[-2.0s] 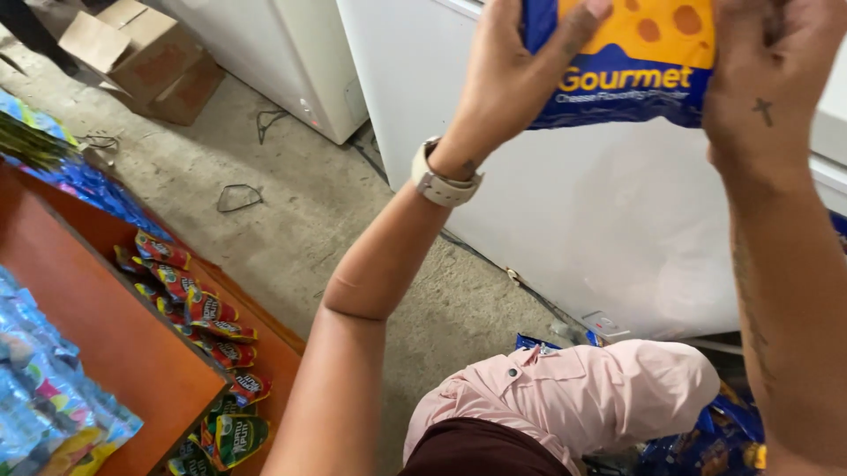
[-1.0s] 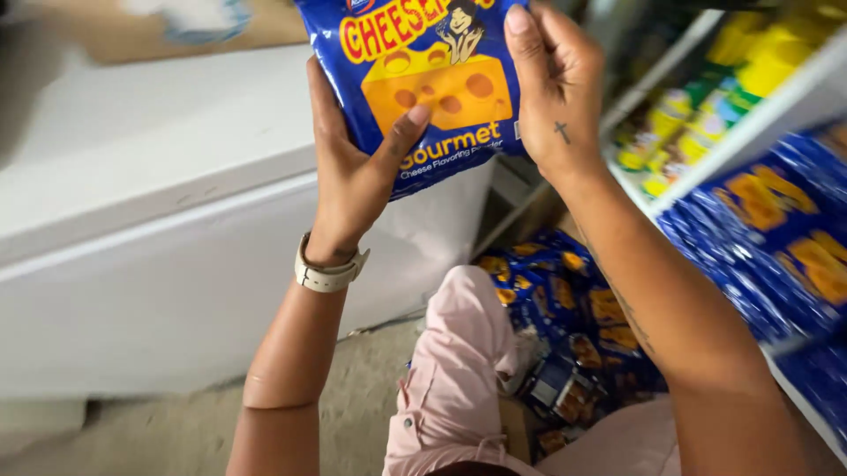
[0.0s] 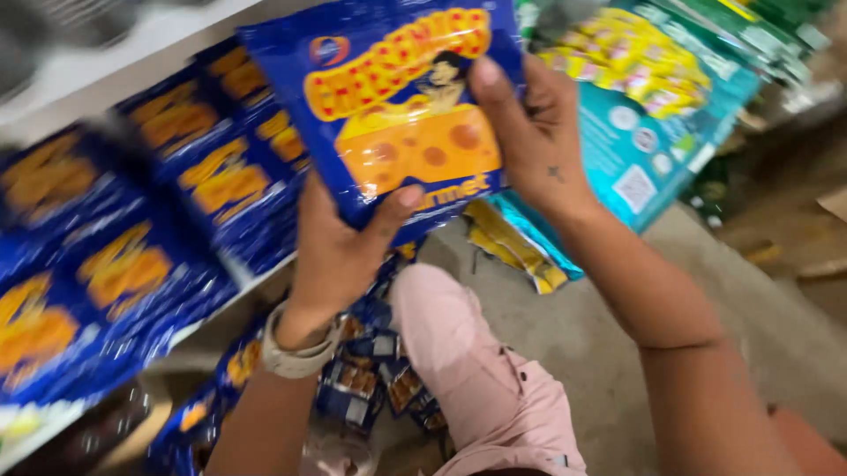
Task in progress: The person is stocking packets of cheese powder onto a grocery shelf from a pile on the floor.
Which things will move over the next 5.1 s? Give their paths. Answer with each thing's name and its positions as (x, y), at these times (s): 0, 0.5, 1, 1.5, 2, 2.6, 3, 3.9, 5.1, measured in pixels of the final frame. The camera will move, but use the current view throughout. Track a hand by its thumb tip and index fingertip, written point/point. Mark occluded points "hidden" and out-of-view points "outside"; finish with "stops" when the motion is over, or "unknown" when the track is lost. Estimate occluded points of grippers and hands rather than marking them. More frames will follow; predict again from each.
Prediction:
blue Cheesemiss cheese powder packet: (394, 112) outside outside outside outside (600, 80) (492, 139) (302, 239) (74, 215)
left hand: (418, 192)/(384, 139) (823, 142)/(831, 65) outside outside outside (594, 132)/(595, 75) (467, 185)/(487, 162) (204, 233)/(224, 208) (75, 260)/(39, 242)
right hand: (481, 69)/(455, 72) outside outside outside outside (625, 148)/(628, 101) (521, 148)/(518, 110) (330, 246)/(313, 215) (127, 217)/(100, 166)

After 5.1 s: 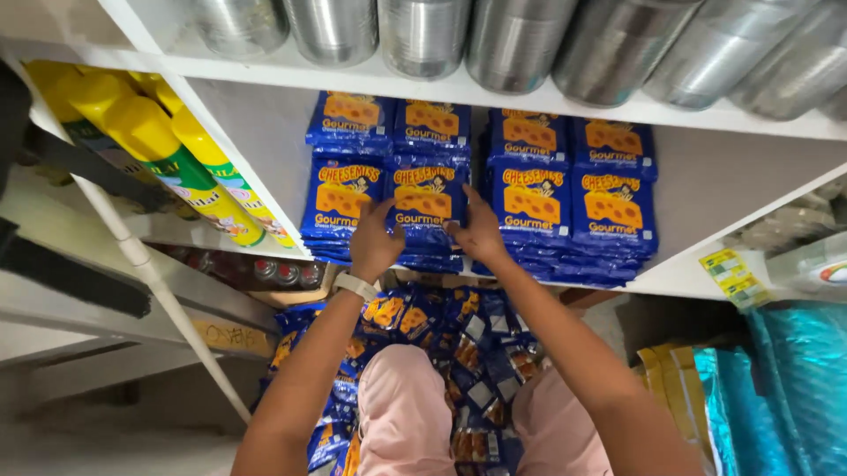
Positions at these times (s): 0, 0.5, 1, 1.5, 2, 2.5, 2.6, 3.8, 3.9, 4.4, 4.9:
blue Cheesemiss cheese powder packet: (425, 201) (425, 202) (396, 217) hidden hidden hidden hidden hidden hidden hidden hidden
blue Cheesemiss cheese powder packet: hidden hidden hidden hidden hidden (455, 372) (453, 375) (445, 464) (445, 463) (453, 458) outside
left hand: (399, 227)/(395, 201) (424, 211)/(419, 182) (399, 250)/(391, 218) (384, 399)/(386, 385) (437, 392)/(440, 388) (427, 388)/(427, 382) (424, 395)/(423, 381) (435, 472)/(440, 466) (437, 473)/(442, 465) outside/(421, 430) (422, 457)/(439, 452)
right hand: (447, 225)/(466, 185) (431, 221)/(433, 190) (409, 252)/(401, 222) (400, 369)/(394, 365) (439, 397)/(435, 395) (478, 386)/(473, 387) (480, 384)/(475, 386) outside/(467, 461) outside/(466, 462) outside/(469, 456) outside/(468, 457)

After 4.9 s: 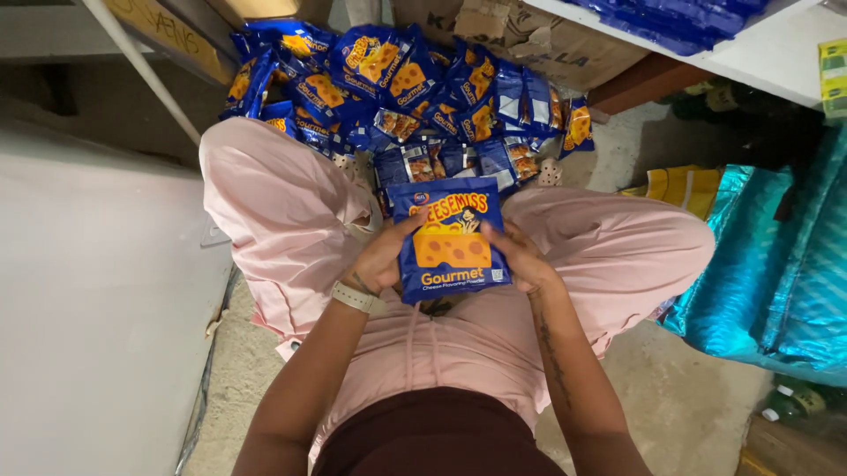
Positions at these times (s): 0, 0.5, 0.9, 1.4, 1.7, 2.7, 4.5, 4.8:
blue Cheesemiss cheese powder packet: (450, 239) (461, 235) (462, 229) (457, 207) (454, 194) outside hidden hidden
left hand: (426, 212)/(443, 210) (446, 259)/(454, 234) (447, 253)/(456, 232) (425, 171)/(433, 156) (420, 148)/(430, 143) outside outside (303, 18)/(306, 31)
right hand: (477, 242)/(470, 219) (477, 240)/(477, 210) (481, 226)/(480, 206) (484, 235)/(493, 179) (483, 233)/(484, 180) outside unknown

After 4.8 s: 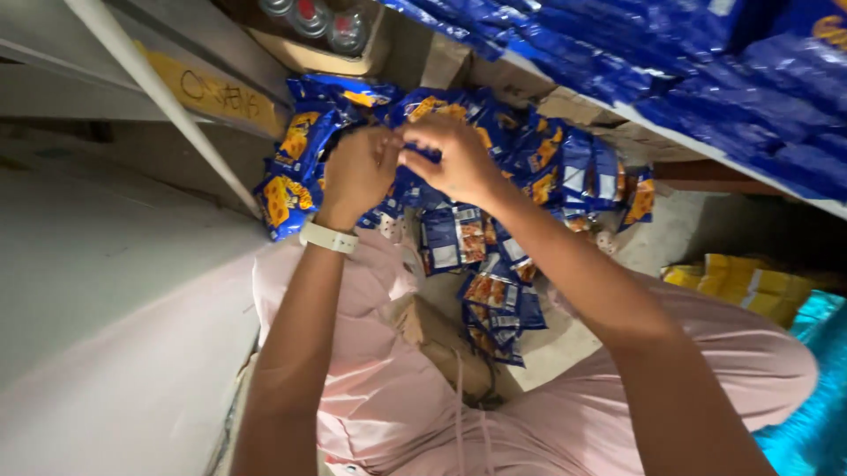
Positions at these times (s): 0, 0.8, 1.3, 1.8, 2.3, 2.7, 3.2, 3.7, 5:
blue Cheesemiss cheese powder packet: hidden (361, 140) (439, 217) (522, 278) (539, 290) (572, 320) (611, 296) (570, 312) outside
left hand: (397, 140)/(396, 146) (369, 184)/(363, 169) (391, 176)/(406, 197) (482, 246)/(486, 226) (505, 283)/(499, 263) (520, 311)/(518, 281) (498, 290)/(495, 301) (498, 249)/(508, 241) outside
right hand: (399, 160)/(398, 138) (392, 166)/(390, 169) (478, 249)/(463, 228) (535, 247)/(513, 233) (528, 256)/(516, 234) (548, 268)/(537, 243) (586, 247)/(585, 224) (560, 264)/(559, 233) (787, 36)/outside

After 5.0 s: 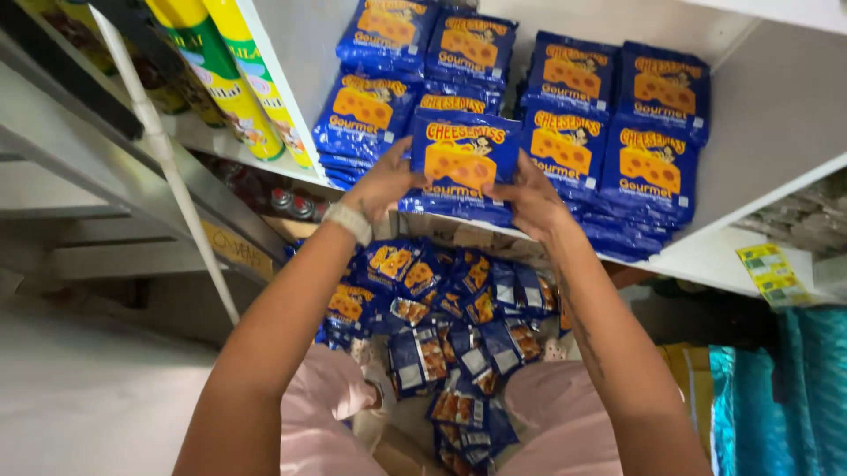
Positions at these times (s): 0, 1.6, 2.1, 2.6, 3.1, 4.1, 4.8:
blue Cheesemiss cheese powder packet: (461, 161) (469, 185) hidden hidden hidden hidden hidden
blue Cheesemiss cheese powder packet: (418, 357) (418, 357) (418, 357) (427, 372) (423, 364) (466, 346) (465, 372)
left hand: (430, 182)/(423, 140) (459, 180)/(460, 167) (428, 365)/(431, 359) (417, 405)/(403, 397) (398, 391)/(416, 407) (422, 372)/(426, 372) (419, 383)/(428, 384)
right hand: (484, 191)/(490, 144) (481, 175)/(479, 160) (453, 354)/(451, 352) (447, 403)/(454, 391) (439, 392)/(440, 381) (458, 386)/(458, 368) (462, 408)/(453, 376)

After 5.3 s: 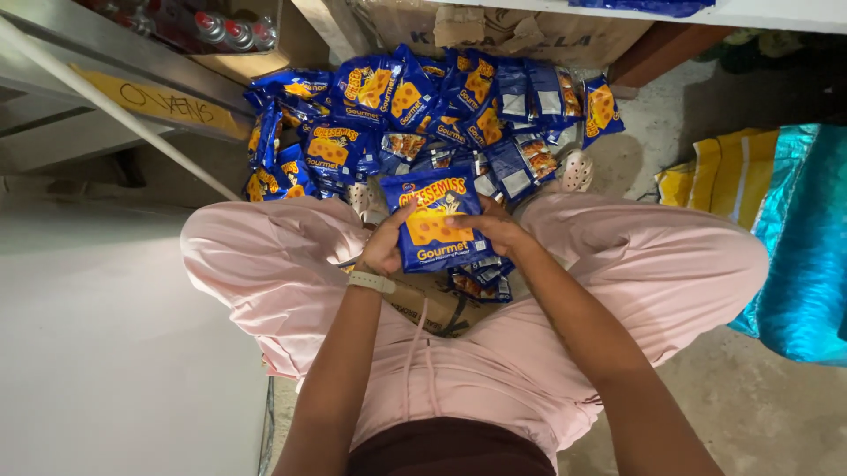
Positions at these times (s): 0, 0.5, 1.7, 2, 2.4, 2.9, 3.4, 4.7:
blue Cheesemiss cheese powder packet: (437, 219) (440, 234) (441, 178) (438, 180) (405, 183) (203, 219) outside outside
left hand: (412, 200)/(432, 201) (409, 183)/(415, 192) (418, 209)/(414, 191) (417, 199)/(410, 218) (382, 191)/(382, 205) (313, 166)/(316, 134) outside/(45, 401) outside
right hand: (447, 225)/(444, 202) (452, 204)/(444, 207) (464, 196)/(466, 168) (472, 187)/(469, 167) (455, 185)/(445, 166) (381, 125)/(369, 102) (44, 376)/(7, 353) outside

